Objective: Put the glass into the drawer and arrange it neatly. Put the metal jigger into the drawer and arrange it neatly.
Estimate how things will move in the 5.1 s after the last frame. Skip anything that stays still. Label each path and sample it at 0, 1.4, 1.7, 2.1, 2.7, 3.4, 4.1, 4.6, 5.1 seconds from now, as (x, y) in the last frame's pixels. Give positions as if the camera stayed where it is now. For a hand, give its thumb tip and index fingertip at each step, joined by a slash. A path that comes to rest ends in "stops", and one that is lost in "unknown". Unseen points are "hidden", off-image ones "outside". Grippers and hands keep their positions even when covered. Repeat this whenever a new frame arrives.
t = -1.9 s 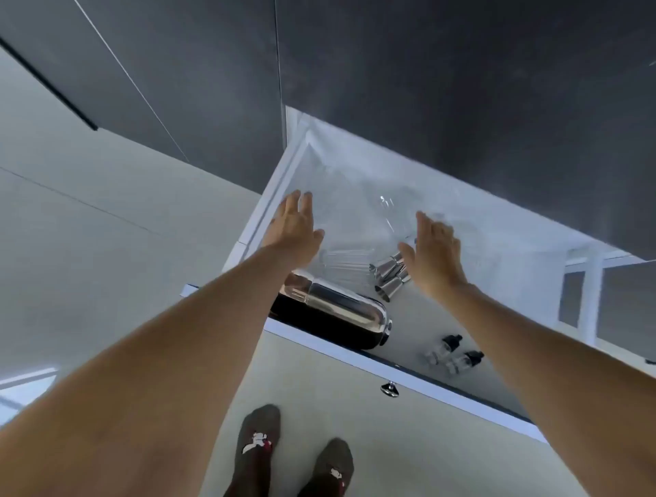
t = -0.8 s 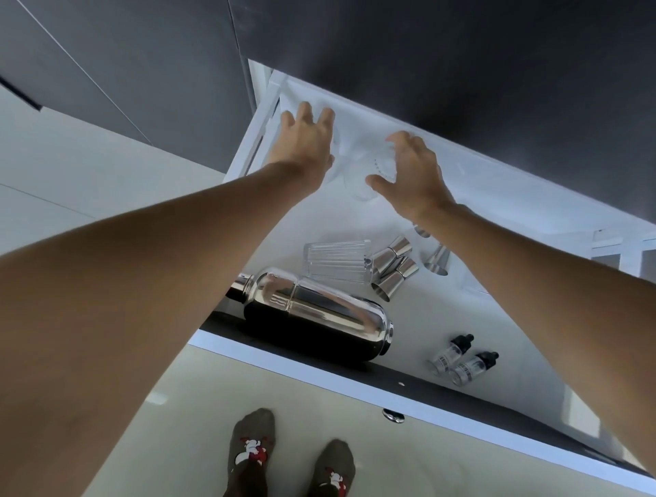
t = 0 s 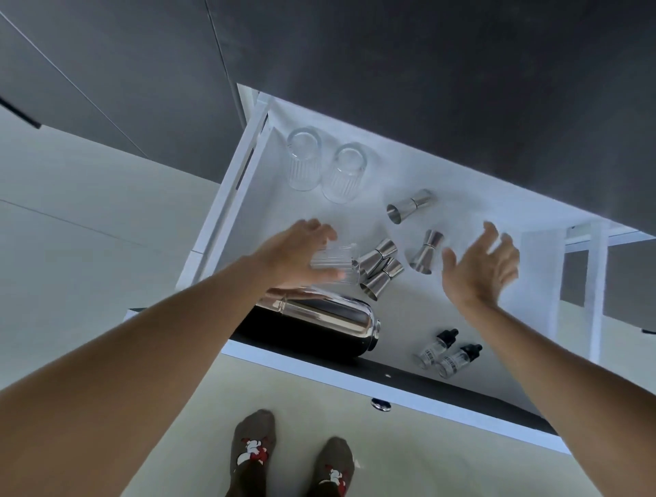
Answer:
clear ribbed glass: (334, 261) (295, 193) (292, 192) (284, 188) stops
clear ribbed glass with label: (478, 242) (334, 205) stops
steel jigger: (410, 207) (410, 207) (410, 207) (410, 207) (410, 207) (410, 207) (418, 201) (393, 235) (436, 243)
steel jigger: (427, 251) (427, 251) (427, 251) (427, 251) (431, 252) (483, 246) (483, 231) stops
steel jigger: (374, 257) (374, 257) (374, 257) (374, 257) (384, 233) (427, 222) (447, 220) stops
steel jigger: (382, 279) (382, 279) (382, 279) (382, 279) (382, 279) (382, 279) (382, 279) (442, 276) (473, 255)
left hand: (343, 274)/(335, 237) (296, 207)/(284, 168) (297, 211)/(285, 162) (355, 215)/(368, 176) (350, 249)/(364, 222) (420, 233)/(418, 217) (404, 212)/(418, 192) (391, 247)/(383, 238) (438, 256)/(437, 245)
right hand: (448, 249)/(488, 227) (325, 219)/(346, 188) (315, 224)/(339, 184) (437, 226)/(443, 209) (432, 244)/(435, 254) (477, 246)/(485, 247) (457, 248)/(448, 278) (436, 281)/(442, 284) (463, 258)/(471, 260)

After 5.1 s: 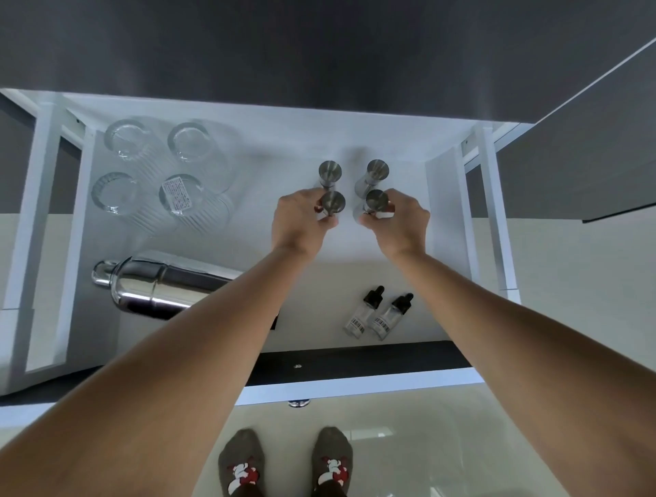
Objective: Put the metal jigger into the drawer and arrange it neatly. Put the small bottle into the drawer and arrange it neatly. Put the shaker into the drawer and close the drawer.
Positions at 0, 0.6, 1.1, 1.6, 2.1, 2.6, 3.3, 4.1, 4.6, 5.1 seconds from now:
small dropper bottle with black cap: (364, 312) (364, 312) (363, 300) (245, 182) (245, 188) (184, 176) (184, 176) (184, 176) (184, 176) hidden
small dropper bottle with black cap: (392, 316) (389, 318) (396, 306) (286, 180) (268, 185) (232, 169) (232, 169) (232, 169) (232, 169) hidden
steel cocktail shaker: (184, 290) (184, 290) (184, 290) (184, 290) (184, 290) (98, 288) outside hidden hidden hidden
white drawer with dark front: (272, 244) (272, 244) (272, 244) (272, 244) (272, 244) (272, 244) (272, 244) (272, 244) (287, 207) (286, 168)
left hand: (335, 217)/(332, 206) (380, 299)/(358, 279) (363, 300)/(358, 284) (257, 187)/(254, 165) (257, 192)/(255, 163) (172, 253)/(158, 233) (141, 337)/(125, 319) (110, 419)/(3, 385) (152, 321)/(6, 313) (158, 204)/(23, 206)
right hand: (361, 211)/(371, 211) (394, 296)/(417, 276) (390, 292)/(398, 293) (290, 187)/(294, 179) (291, 191)/(283, 179) (239, 268)/(253, 246) (228, 338)/(222, 287) (368, 384)/(470, 357) (361, 312)/(473, 302) (356, 207)/(464, 207)

